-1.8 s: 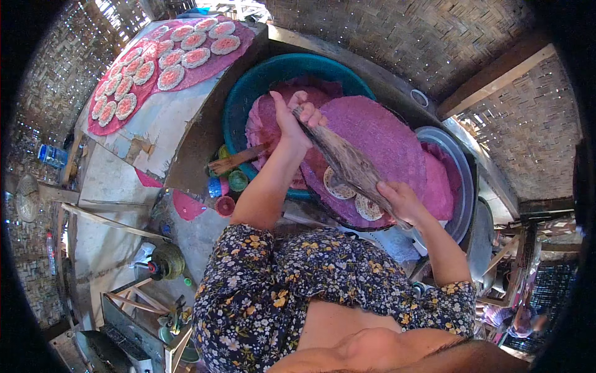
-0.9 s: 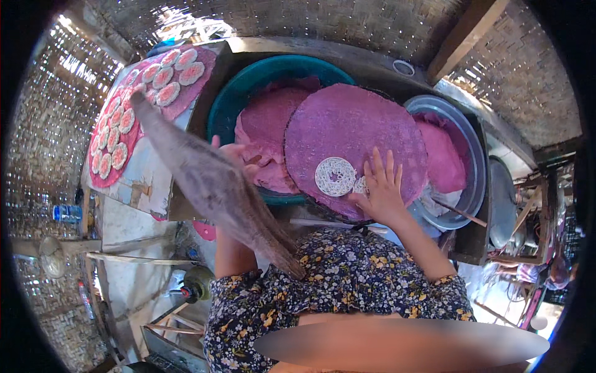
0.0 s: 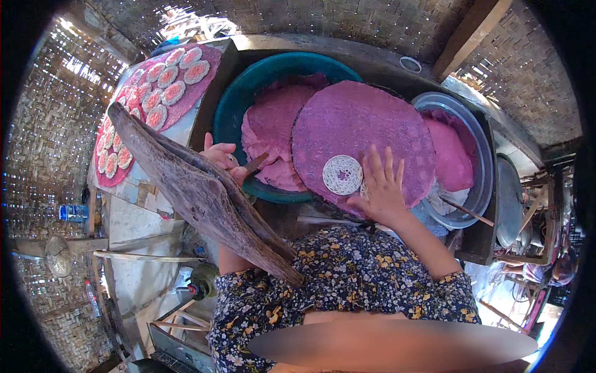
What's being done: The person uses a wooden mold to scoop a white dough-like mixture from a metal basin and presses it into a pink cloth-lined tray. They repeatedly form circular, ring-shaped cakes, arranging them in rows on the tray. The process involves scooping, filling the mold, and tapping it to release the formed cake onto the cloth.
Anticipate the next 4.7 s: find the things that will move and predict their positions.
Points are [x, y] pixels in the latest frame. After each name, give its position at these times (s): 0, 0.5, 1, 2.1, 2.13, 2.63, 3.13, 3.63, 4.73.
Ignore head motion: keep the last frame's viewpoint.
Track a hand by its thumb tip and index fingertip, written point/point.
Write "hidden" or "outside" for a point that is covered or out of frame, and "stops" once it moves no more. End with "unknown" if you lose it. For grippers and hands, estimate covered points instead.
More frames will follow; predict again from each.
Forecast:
wooden press handle with white plunger: [196, 189] [200, 184] [198, 182] [199, 182] [199, 182] [196, 180] [193, 182] [200, 186] [518, 222]
wooden press handle with metal cup: [223, 186] [240, 193] [242, 189] [244, 196] [245, 196] [243, 196] [242, 198] [258, 228] [367, 153]
white plastic ring: [343, 175] [343, 175] [342, 174] [343, 178] [344, 179] [346, 170] [348, 167] [322, 146] hidden
left hand: [243, 162]/[228, 160] [247, 158]/[232, 154] [248, 157]/[231, 153] [252, 159]/[234, 156] [252, 159]/[234, 156] [251, 156]/[234, 158] [251, 157]/[232, 157] [237, 157]/[230, 161] [378, 168]/[384, 140]
right hand: [348, 201]/[370, 158] [351, 197]/[363, 161] [359, 164]/[363, 160] [365, 167]/[368, 166] [365, 167]/[368, 166] [367, 162]/[370, 162] [366, 160]/[368, 158] [340, 136]/[342, 134] [532, 213]/[552, 173]

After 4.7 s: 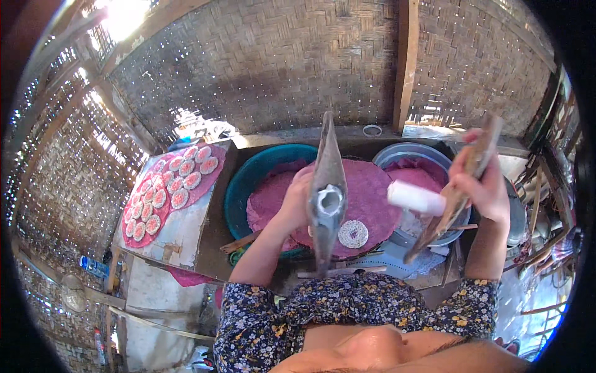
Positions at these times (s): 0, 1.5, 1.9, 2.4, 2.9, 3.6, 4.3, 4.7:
wooden press handle with white plunger: [454, 194] [240, 222] [242, 223] [381, 221] [407, 223] stops
wooden press handle with metal cup: [328, 199] [180, 254] [177, 252] [331, 205] [424, 205] [419, 204] [419, 203] [395, 192]
wooden dough spatula: [461, 227] [417, 235] [426, 236] [463, 212] [470, 179] [465, 183] [463, 181] [462, 166]
lump of white dough: hidden [402, 229] [407, 230] [443, 206] [438, 190] [432, 195] [431, 190] [405, 175]
left hand: [338, 207]/[338, 187] [169, 262]/[174, 235] [173, 249]/[177, 213] [354, 195]/[347, 182] [427, 204]/[426, 188] [425, 201]/[423, 187] [424, 200]/[419, 188] [410, 184]/[413, 174]
right hand: [461, 179]/[467, 138] [420, 241]/[420, 237] [434, 239]/[431, 235] [476, 214]/[469, 216] [471, 188]/[473, 178] [473, 190]/[477, 184] [476, 187]/[481, 178] [476, 176]/[482, 168]

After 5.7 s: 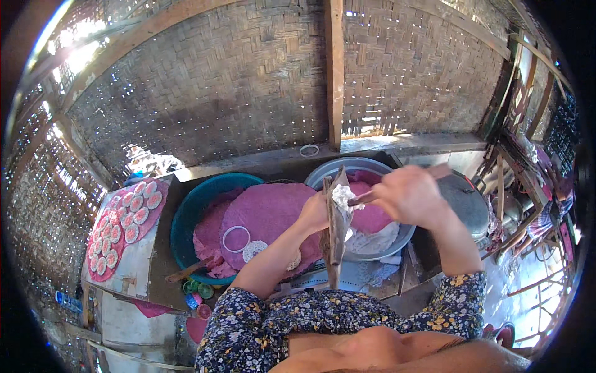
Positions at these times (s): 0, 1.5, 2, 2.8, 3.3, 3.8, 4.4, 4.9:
wooden press handle with white plunger: [331, 241] [348, 244] [311, 246] [232, 215] [250, 190] [237, 192] [234, 211] [244, 205]
wooden press handle with metal cup: [340, 211] [332, 206] [235, 203] [239, 235] [228, 215] [230, 227] [229, 234] [241, 223]
wooden dough spatula: [372, 196] [375, 223] [388, 246] stops
lump of white dough: [344, 198] [339, 201] [232, 203] hidden hidden hidden hidden hidden
left hand: [338, 209]/[335, 196] [326, 196]/[326, 192] [260, 217]/[262, 206] [253, 248]/[245, 227] [239, 232]/[230, 200] [183, 193]/[181, 161] [173, 209]/[187, 187] [186, 201]/[198, 186]
right hand: [384, 204]/[386, 194] [372, 230]/[380, 223] [353, 228]/[305, 242] [259, 275]/[234, 231] [273, 229]/[265, 221] [280, 203]/[277, 226] [263, 214]/[267, 231] [271, 212]/[275, 219]

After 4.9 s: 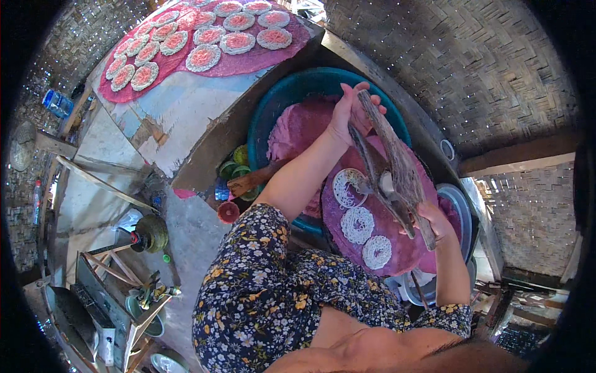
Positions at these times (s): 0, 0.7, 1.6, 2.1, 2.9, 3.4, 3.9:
wooden press handle with white plunger: [402, 170] [410, 140] [175, 188] stops
wooden press handle with metal cup: [378, 179] [385, 145] [224, 187] stops
white plastic ring: [350, 187] [350, 187] [350, 187] [350, 187] [350, 187] [357, 177] [358, 180]
left hand: [335, 83]/[365, 84] [342, 70]/[376, 74] [261, 183]/[240, 150] [255, 193]/[240, 153] [266, 192]/[247, 154] [258, 194]/[240, 155] [255, 194]/[238, 156]
right hand: [417, 208]/[401, 201] [414, 188]/[399, 167] [363, 193]/[375, 176] [345, 216]/[370, 181] [363, 188]/[370, 178] [376, 181]/[377, 179] [375, 181]/[378, 179]

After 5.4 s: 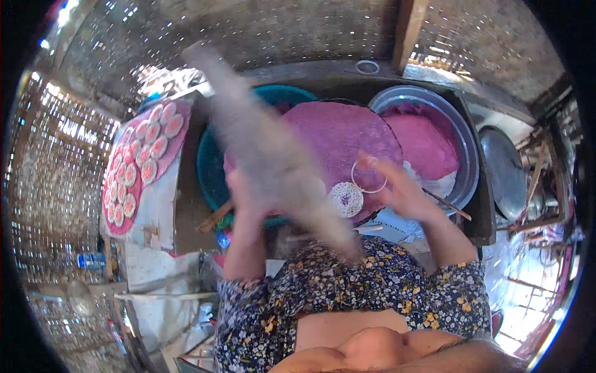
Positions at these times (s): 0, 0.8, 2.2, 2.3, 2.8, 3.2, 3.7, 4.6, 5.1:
wooden press handle with white plunger: [268, 159] [410, 155] [377, 111] [354, 122] [217, 197] [213, 198] [206, 202] [342, 125] [378, 141]
wooden press handle with metal cup: hidden [394, 171] [356, 110] [334, 120] [240, 201] [239, 199] [228, 193] [322, 143] [365, 160]
white plastic ring: [370, 175] [370, 175] [370, 175] [370, 175] [370, 175] [379, 176] [368, 157] [353, 162] [345, 165]
left hand: [276, 163]/[266, 143] [323, 99]/[354, 85] [334, 105]/[348, 91] [358, 136]/[349, 114] [232, 168]/[240, 157] [234, 176]/[236, 166] [220, 182]/[220, 176] [315, 149]/[308, 137] [305, 72]/[340, 61]
right hand: [383, 182]/[375, 161] [438, 158]/[422, 190] [404, 139]/[395, 159] [392, 148]/[384, 157] [387, 205]/[398, 167] [401, 174]/[404, 172] [390, 152]/[393, 152] [371, 160]/[351, 175] [415, 147]/[393, 181]

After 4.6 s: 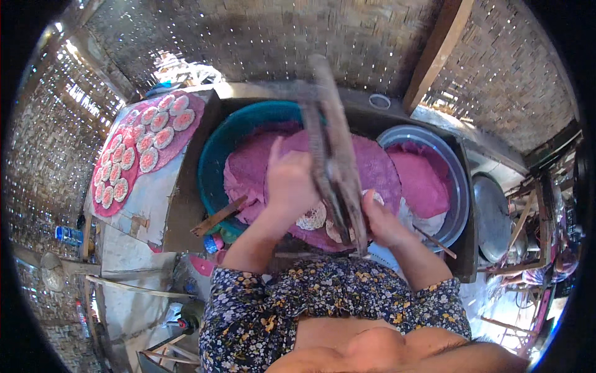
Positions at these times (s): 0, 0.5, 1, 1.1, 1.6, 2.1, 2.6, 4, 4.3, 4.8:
wooden press handle with white plunger: [343, 154] [372, 173] [353, 176] [350, 177] [339, 162] [346, 154] [370, 141] [494, 240] [431, 203] [239, 200]
wooden press handle with metal cup: [322, 168] [358, 188] [345, 186] [342, 188] [331, 170] [331, 159] [359, 153] [374, 208] [336, 221] [158, 248]
wooden dough spatula: [435, 242] [435, 242] [435, 242] [435, 242] [435, 242] [435, 242] [435, 242] [435, 242] [436, 233] [438, 227]
left hand: [316, 172]/[311, 160] [320, 100]/[352, 96] [279, 125]/[309, 116] [275, 126]/[305, 117] [274, 110]/[307, 102] [331, 150]/[335, 158] [335, 190]/[329, 176] [379, 216]/[387, 181] [326, 236]/[358, 196] [137, 258]/[147, 228]
right hand: [365, 189]/[343, 200] [403, 181]/[380, 209] [377, 179]/[377, 204] [373, 180]/[374, 206] [366, 178]/[367, 193] [370, 174]/[368, 180] [393, 174]/[384, 178] [524, 271]/[530, 254] [434, 228]/[438, 206] [435, 235]/[433, 228]

